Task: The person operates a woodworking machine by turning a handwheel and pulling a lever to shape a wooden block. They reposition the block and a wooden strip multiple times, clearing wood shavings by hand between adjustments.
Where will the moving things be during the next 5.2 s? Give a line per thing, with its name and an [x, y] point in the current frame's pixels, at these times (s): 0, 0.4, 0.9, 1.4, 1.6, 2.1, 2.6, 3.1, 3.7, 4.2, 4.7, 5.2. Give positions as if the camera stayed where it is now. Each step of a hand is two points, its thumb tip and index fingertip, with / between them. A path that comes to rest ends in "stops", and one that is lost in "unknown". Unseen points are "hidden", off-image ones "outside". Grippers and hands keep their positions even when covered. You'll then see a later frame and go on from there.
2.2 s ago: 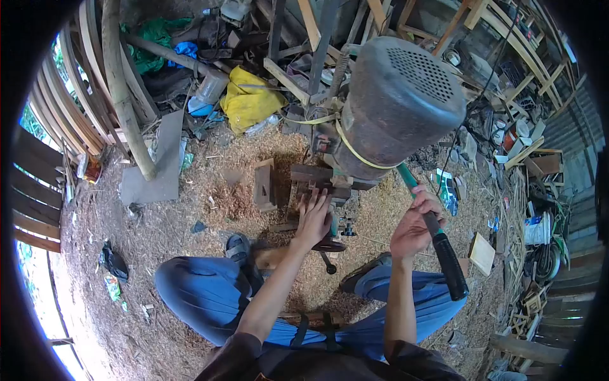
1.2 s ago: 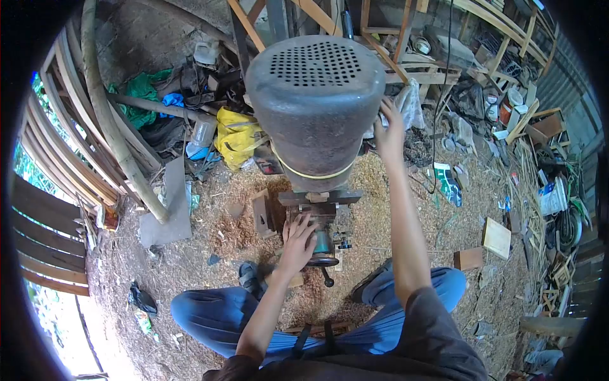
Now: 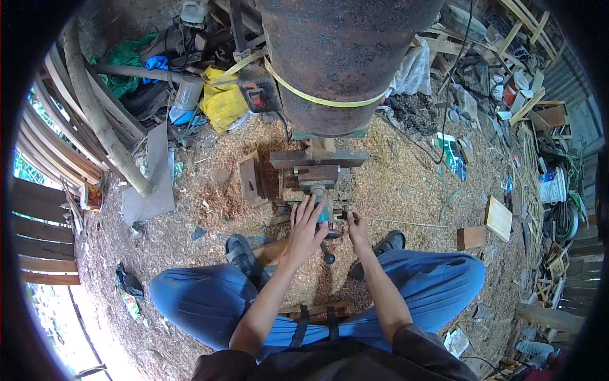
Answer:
right hand: [349, 211]/[355, 209] [339, 215]/[352, 215] [338, 219]/[356, 217] [345, 214]/[342, 218] [340, 214]/[343, 216] [335, 214]/[344, 214] [334, 216]/[347, 217] [321, 237]/[323, 227] [316, 237]/[318, 227] [314, 237]/[319, 229] [315, 236]/[319, 229] [327, 214]/[330, 221]

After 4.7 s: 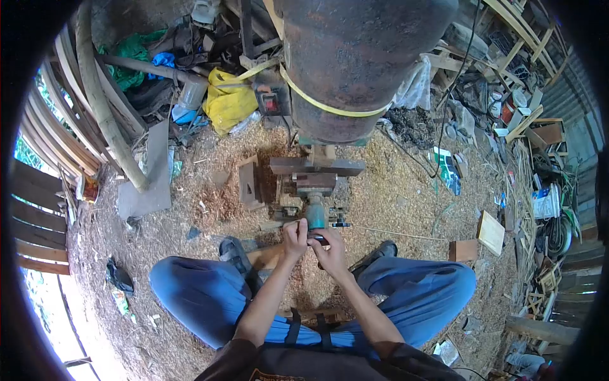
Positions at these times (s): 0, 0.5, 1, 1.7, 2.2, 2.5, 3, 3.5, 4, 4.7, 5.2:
left hand: [304, 219]/[303, 232] [305, 219]/[305, 228] [309, 220]/[306, 226] [314, 191]/[298, 163] [315, 195]/[304, 158] [312, 206]/[301, 182] [312, 201]/[295, 183] [310, 203]/[297, 185] [307, 206]/[294, 186] [311, 238]/[310, 226] [310, 240]/[311, 227]
right hand: [311, 241]/[315, 234] [323, 221]/[325, 227] [320, 221]/[321, 220] [320, 185]/[338, 160] [317, 189]/[334, 157] [322, 208]/[333, 186] [332, 190]/[339, 179] [332, 180]/[334, 180] [332, 185]/[334, 183] [320, 258]/[340, 231] [320, 247]/[340, 231]

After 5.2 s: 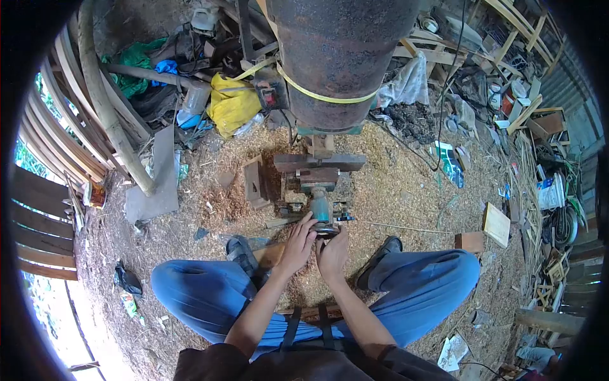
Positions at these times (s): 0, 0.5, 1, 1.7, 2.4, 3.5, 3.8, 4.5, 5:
long green lever with black grip: hidden hidden hidden hidden [350, 24] [400, 145] [386, 187] [412, 192] [409, 190]
short metal lever with black ball knob: [321, 245] [336, 245] [342, 246] stops
rusty grey motor head with vented cap: [338, 48] [338, 48] [338, 48] [338, 48] [338, 48] [359, 37] [346, 70] [323, 71] [329, 65]
right hand: [325, 241]/[344, 223] [335, 246]/[345, 228] [354, 254]/[351, 249] [354, 254]/[350, 249] [360, 24]/[350, 31] [498, 138]/[451, 141] [453, 233]/[415, 240] [459, 249]/[419, 240] [454, 260]/[419, 224]

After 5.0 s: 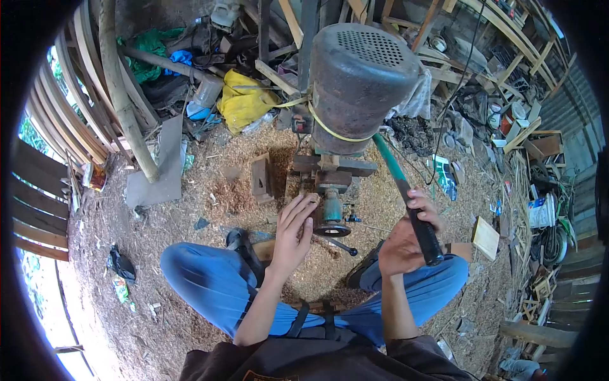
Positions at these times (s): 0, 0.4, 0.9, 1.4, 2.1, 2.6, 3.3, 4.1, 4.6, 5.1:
long green lever with black grip: [407, 195] [424, 164] [398, 195] [375, 192] [364, 191] [361, 159] [382, 9] hidden hidden hidden
rusty grey motor head with vented cap: [360, 86] [375, 86] [362, 91] [363, 89] [353, 86] [370, 70] [364, 79] stops
left hand: [311, 219]/[316, 206] [325, 225]/[331, 211] [331, 234]/[339, 221] [331, 231]/[335, 217] [358, 212]/[352, 195] [344, 206]/[345, 189] [323, 202]/[321, 189] [322, 231]/[323, 224] [314, 234]/[317, 224] [331, 229]/[331, 220]
right hand: [444, 250]/[417, 219] [488, 211]/[448, 157] [427, 259]/[417, 217] [399, 237]/[411, 217] [424, 279]/[419, 220] [439, 175]/[440, 131] [360, 200]/[360, 192] [326, 233]/[331, 225] [325, 234]/[327, 225] [334, 234]/[341, 226]

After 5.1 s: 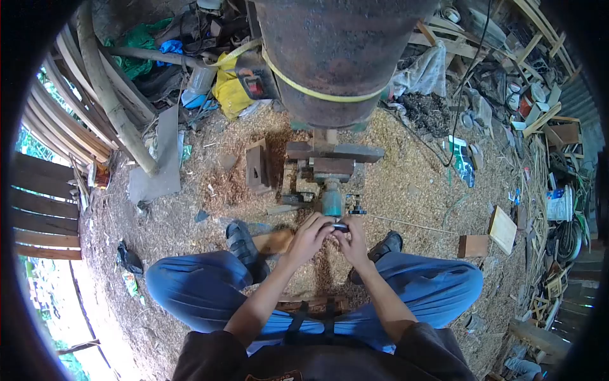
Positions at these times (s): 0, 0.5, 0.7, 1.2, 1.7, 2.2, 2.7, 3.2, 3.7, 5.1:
left hand: [328, 228]/[328, 218] [324, 230]/[325, 220] [320, 231]/[321, 222] [309, 237]/[307, 223] [312, 236]/[314, 223] [312, 234]/[313, 224] [313, 233]/[316, 226] [312, 231]/[313, 222] [313, 231]/[314, 225] [320, 226]/[317, 218]
right hand: [332, 232]/[340, 222] [331, 229]/[334, 219] [328, 230]/[327, 220] [326, 230]/[323, 220] [323, 231]/[319, 220] [315, 232]/[324, 223] [326, 230]/[326, 224] [323, 232]/[327, 225] [315, 230]/[319, 221] [331, 241]/[326, 222]

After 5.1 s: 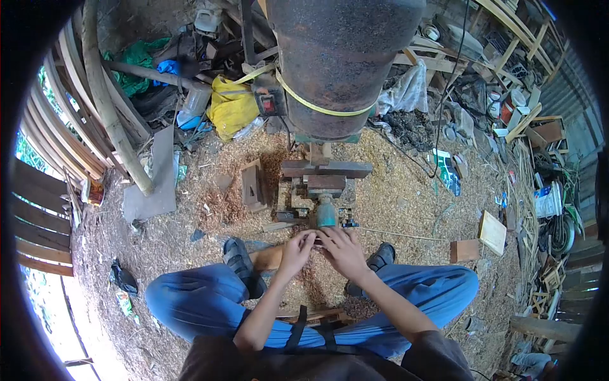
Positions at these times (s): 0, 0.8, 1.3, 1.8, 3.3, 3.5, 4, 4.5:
reddish-brown wooden block: [326, 182] [326, 182] [326, 182] [326, 182] [362, 179] [356, 177] [321, 178] [321, 178]
left hand: [317, 236]/[313, 230] [294, 222]/[309, 219] [294, 220]/[303, 213] [312, 228]/[313, 219] [306, 190]/[310, 179] [302, 194]/[306, 185] [304, 194]/[301, 182] [308, 186]/[301, 179]
right hand: [328, 250]/[323, 232] [334, 247]/[330, 227] [348, 246]/[352, 227] [343, 245]/[345, 226] [379, 190]/[377, 172] [375, 188]/[372, 170] [340, 184]/[338, 169] [336, 183]/[341, 169]

